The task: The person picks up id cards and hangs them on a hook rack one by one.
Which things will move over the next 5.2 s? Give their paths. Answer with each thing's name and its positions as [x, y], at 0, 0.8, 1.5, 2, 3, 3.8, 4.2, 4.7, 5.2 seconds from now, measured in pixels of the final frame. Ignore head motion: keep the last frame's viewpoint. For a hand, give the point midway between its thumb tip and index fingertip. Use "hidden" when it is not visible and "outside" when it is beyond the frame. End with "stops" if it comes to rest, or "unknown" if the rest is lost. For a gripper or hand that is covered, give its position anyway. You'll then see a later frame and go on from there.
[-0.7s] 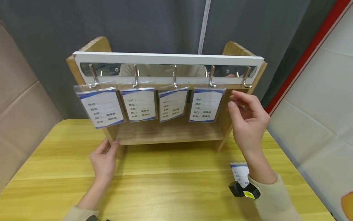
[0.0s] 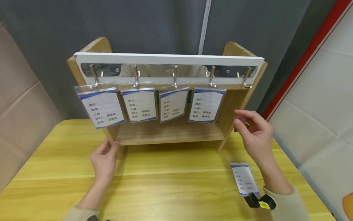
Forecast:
right hand: [237, 117] [237, 136] [238, 142] [240, 148] [240, 164] [242, 166] stops

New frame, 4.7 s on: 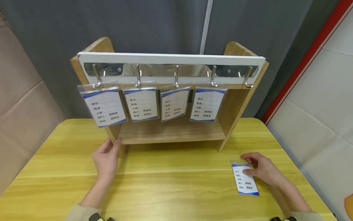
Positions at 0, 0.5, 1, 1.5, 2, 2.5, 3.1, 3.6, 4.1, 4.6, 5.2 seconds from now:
white and blue ID card in clear sleeve: [245, 179] [245, 178] [245, 176] [245, 170] [242, 170] [242, 156] [244, 129] [246, 119] [246, 111] [244, 109] [242, 110]
right hand: [243, 166] [243, 166] [245, 163] [249, 158] [245, 156] [248, 144] [254, 116] [257, 105] [260, 94] [260, 90] [255, 87]

